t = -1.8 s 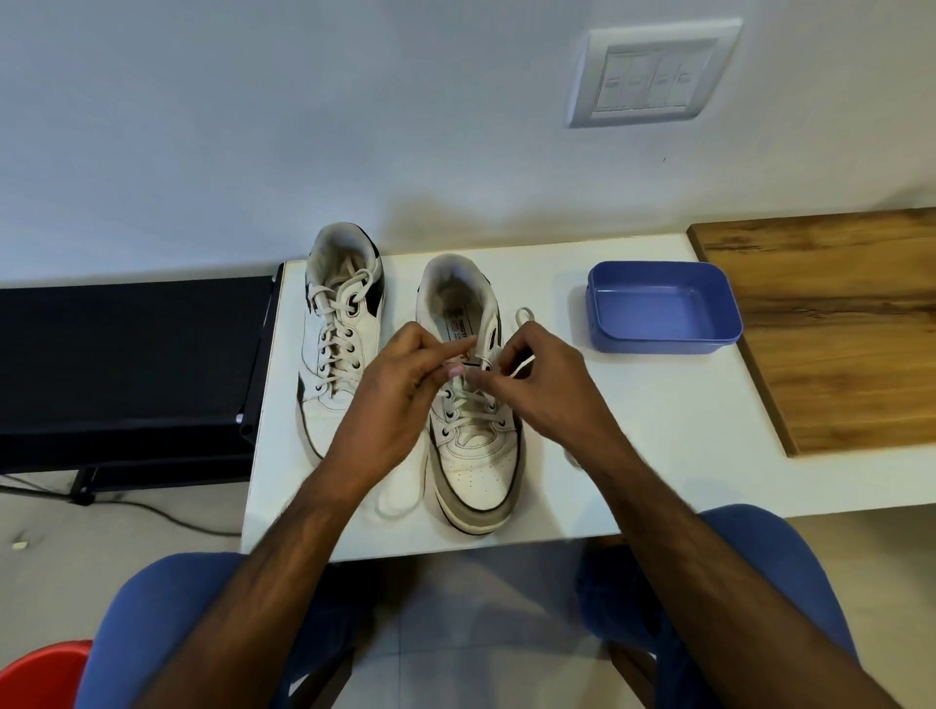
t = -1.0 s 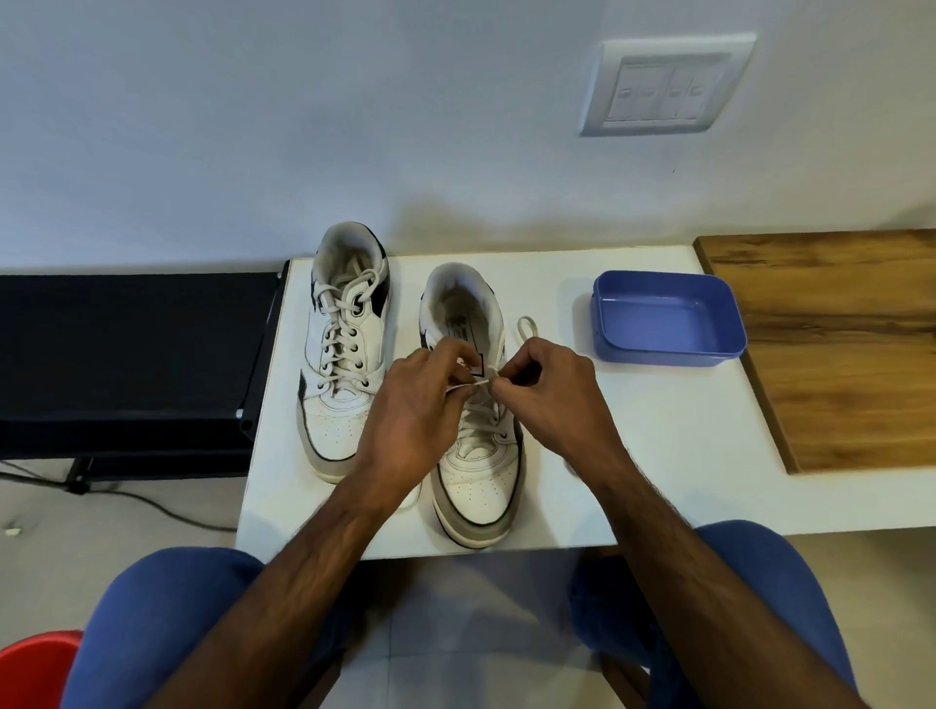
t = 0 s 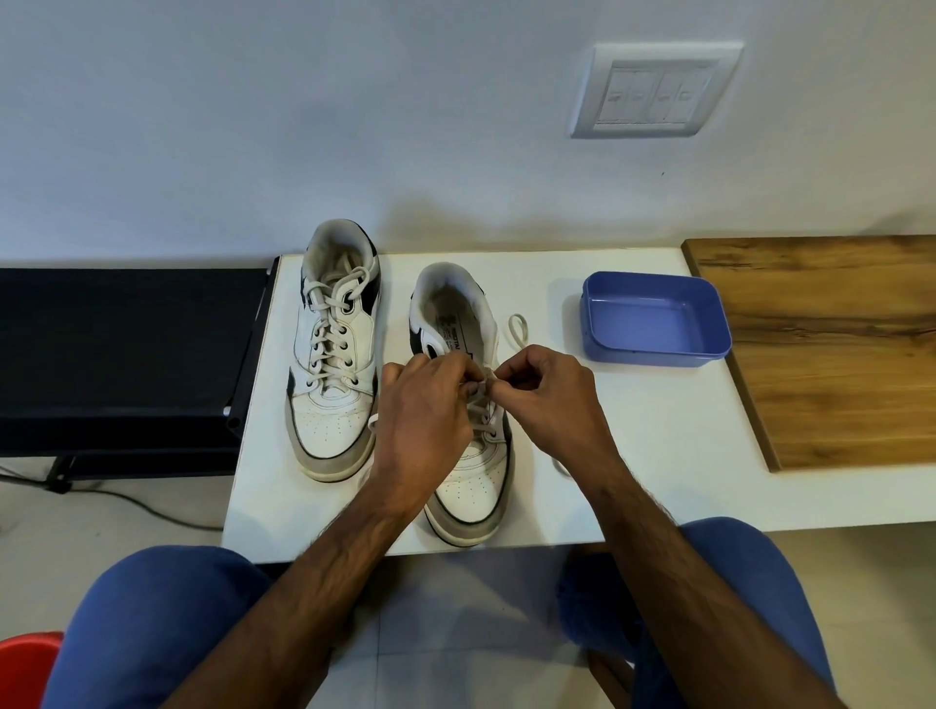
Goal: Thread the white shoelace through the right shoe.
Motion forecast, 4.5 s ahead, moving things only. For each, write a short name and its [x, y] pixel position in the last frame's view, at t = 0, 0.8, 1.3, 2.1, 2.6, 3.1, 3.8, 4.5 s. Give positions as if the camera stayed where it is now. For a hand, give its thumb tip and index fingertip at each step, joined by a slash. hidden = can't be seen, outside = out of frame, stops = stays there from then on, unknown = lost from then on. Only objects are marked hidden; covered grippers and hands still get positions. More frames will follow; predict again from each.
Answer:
white shoelace: [481, 405] [479, 402] [498, 392] [493, 391] [506, 370] [503, 376] [526, 356] [494, 396]
left hand: [455, 395]/[471, 376] [473, 387]/[477, 342] [454, 370]/[470, 338] [448, 360]/[442, 331] [449, 364]/[442, 332] [449, 365]/[444, 331] [480, 398]/[485, 370] [486, 379]/[480, 379]
right hand: [490, 383]/[497, 377] [493, 382]/[498, 379] [527, 345]/[525, 344] [532, 336]/[531, 343] [575, 312]/[575, 320] [519, 347]/[523, 361] [606, 293]/[594, 284] [495, 388]/[498, 400]

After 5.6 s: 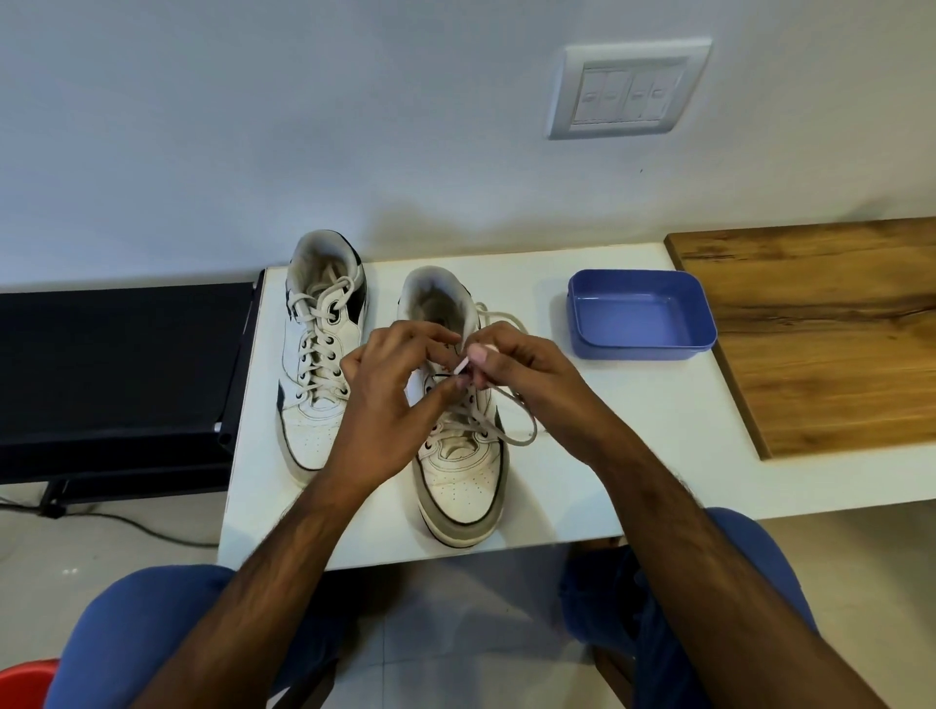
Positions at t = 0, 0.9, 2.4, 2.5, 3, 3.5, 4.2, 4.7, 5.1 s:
white shoelace: [483, 409] [492, 409] [452, 412] [447, 415] [440, 419] [448, 419] [445, 418] [441, 414] [440, 410]
left hand: [465, 379]/[457, 371] [467, 422]/[471, 410] [434, 362]/[410, 342] [429, 365]/[408, 342] [425, 369]/[418, 349] [427, 397]/[416, 414] [436, 397]/[416, 403] [352, 315]/[349, 345] [408, 362]/[388, 403]
right hand: [479, 343]/[474, 370] [533, 328]/[516, 294] [446, 384]/[442, 375] [442, 383]/[437, 375] [433, 392]/[423, 380] [451, 401]/[448, 363] [464, 397]/[440, 374] [474, 397]/[444, 378] [473, 395]/[444, 378]

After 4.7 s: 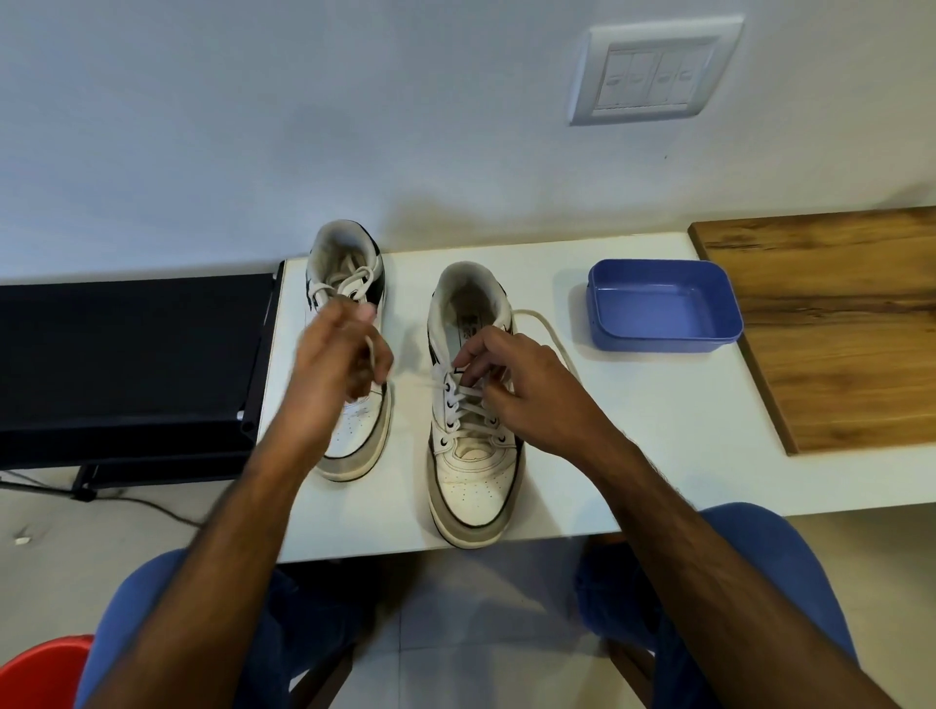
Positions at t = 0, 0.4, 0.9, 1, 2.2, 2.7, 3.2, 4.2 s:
white shoelace: [461, 403] [460, 400] [461, 405] [462, 404] [456, 386] [435, 366] [429, 378] [464, 391]
left hand: [372, 304]/[369, 334] [428, 350]/[408, 392] [453, 393]/[423, 385] [456, 398]/[430, 392] [410, 323]/[390, 367] [239, 282]/[268, 295] [441, 356]/[441, 331] [439, 337]/[452, 385]
right hand: [493, 387]/[463, 368] [492, 386]/[462, 368] [491, 386]/[462, 369] [490, 386]/[462, 367] [468, 371]/[463, 377] [492, 390]/[500, 399] [431, 384]/[422, 344] [468, 373]/[456, 361]

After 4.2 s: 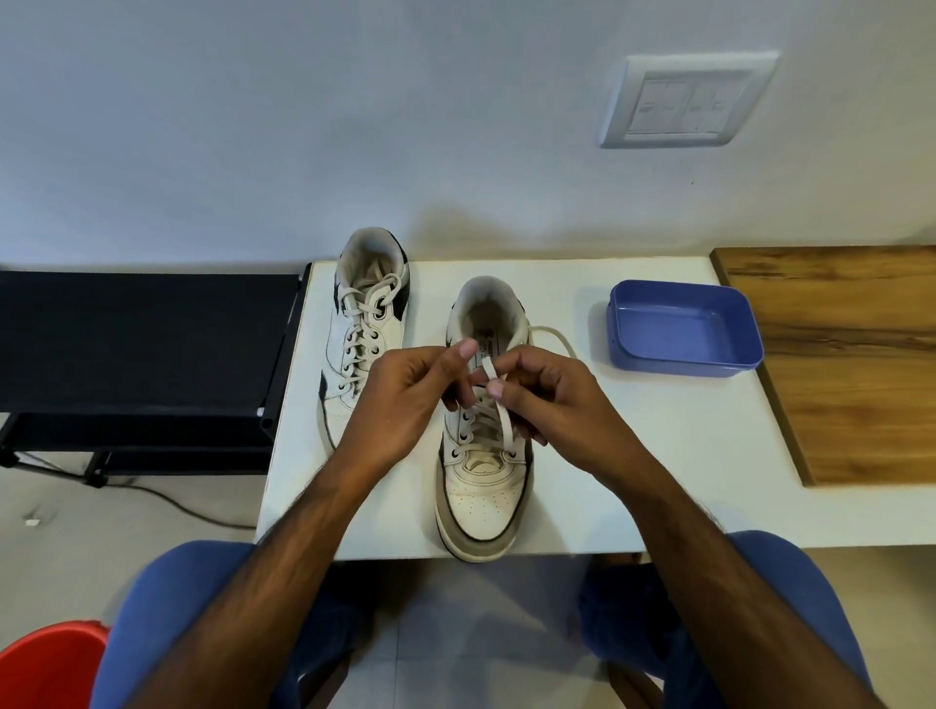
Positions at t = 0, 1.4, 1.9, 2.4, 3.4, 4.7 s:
white shoelace: [488, 402] [494, 426] [492, 432] [490, 435] [490, 445] [500, 417]
left hand: [469, 347]/[477, 396] [472, 363]/[487, 331] [491, 380]/[503, 372] [487, 385]/[489, 369] [504, 388]/[517, 350] [514, 404]/[510, 354]
right hand: [493, 385]/[482, 372] [508, 350]/[527, 366] [523, 366]/[519, 380] [512, 368]/[516, 381] [515, 391]/[520, 389] [571, 345]/[578, 349]

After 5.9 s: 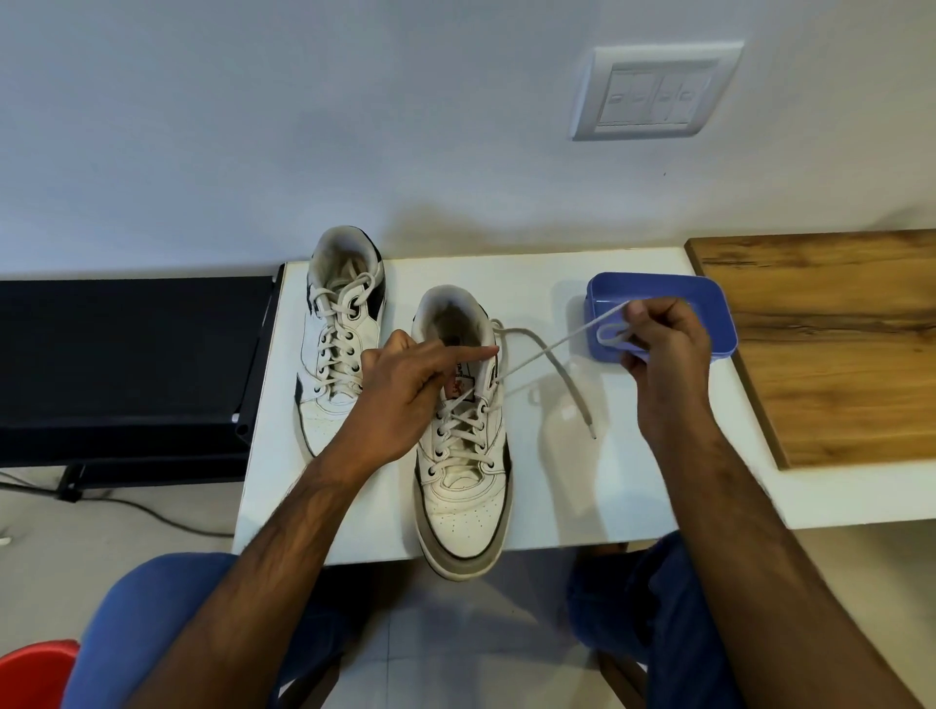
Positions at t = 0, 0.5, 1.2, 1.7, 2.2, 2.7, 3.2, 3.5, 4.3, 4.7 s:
white shoelace: [505, 383] [519, 375] [518, 361] [546, 382] [548, 385] [497, 387] [546, 433] [480, 431] [458, 429] [458, 429]
left hand: [437, 365]/[490, 338] [460, 366]/[489, 345] [495, 416]/[490, 410] [508, 408]/[500, 390] [509, 431]/[490, 424] [475, 371]/[480, 368] [506, 447]/[509, 430] [441, 356]/[445, 340] [421, 366]/[439, 353] [429, 389]/[416, 369]
right hand: [625, 309]/[620, 312] [590, 301]/[585, 312] [570, 328]/[563, 294] [586, 294]/[586, 330] [594, 295]/[595, 324] [539, 323]/[551, 360] [614, 277]/[603, 302] [500, 359]/[490, 347] [446, 384]/[441, 366] [451, 381]/[443, 354]

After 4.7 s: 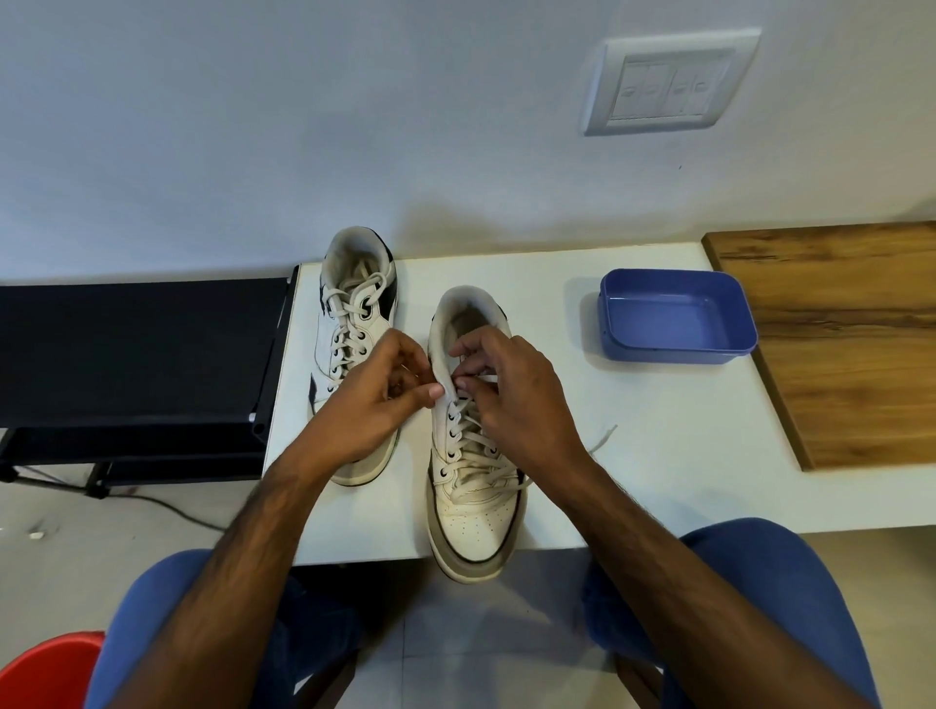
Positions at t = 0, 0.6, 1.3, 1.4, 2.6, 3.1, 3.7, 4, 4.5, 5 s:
white shoelace: [469, 428] [469, 433] [469, 419] [466, 427] [457, 411] [460, 411] [428, 388] [440, 400] [473, 408] [473, 415]
left hand: [440, 388]/[427, 368] [436, 387]/[428, 396] [449, 387]/[431, 399] [444, 391]/[430, 410] [420, 354]/[402, 385] [439, 377]/[423, 397] [351, 294]/[349, 342] [345, 319]/[372, 313] [398, 310]/[407, 291] [280, 284]/[274, 260]
right hand: [462, 380]/[454, 353] [446, 388]/[456, 348] [443, 387]/[454, 363] [442, 389]/[454, 366] [444, 390]/[453, 369] [444, 390]/[455, 368] [455, 396]/[456, 377] [460, 397]/[460, 380] [530, 343]/[512, 325] [514, 352]/[498, 342]

